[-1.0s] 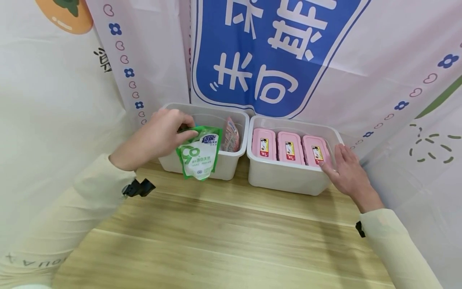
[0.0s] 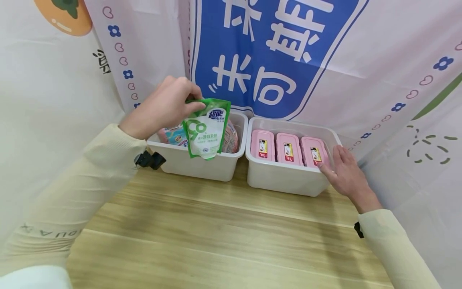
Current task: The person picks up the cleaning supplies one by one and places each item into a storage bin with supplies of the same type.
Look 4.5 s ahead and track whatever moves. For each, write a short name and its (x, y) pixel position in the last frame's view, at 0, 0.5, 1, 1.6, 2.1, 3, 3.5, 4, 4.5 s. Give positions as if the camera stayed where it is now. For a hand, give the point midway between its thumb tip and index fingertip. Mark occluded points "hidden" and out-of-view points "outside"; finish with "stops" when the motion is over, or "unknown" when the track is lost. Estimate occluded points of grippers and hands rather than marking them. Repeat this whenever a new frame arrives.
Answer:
green and white detergent pouch: (207, 128) (210, 117) (210, 115) (209, 123) (210, 130) (212, 137) (213, 139) (214, 141) (215, 143)
left hand: (199, 108) (202, 97) (201, 96) (201, 105) (202, 113) (206, 126) (207, 129) (207, 132) (208, 135)

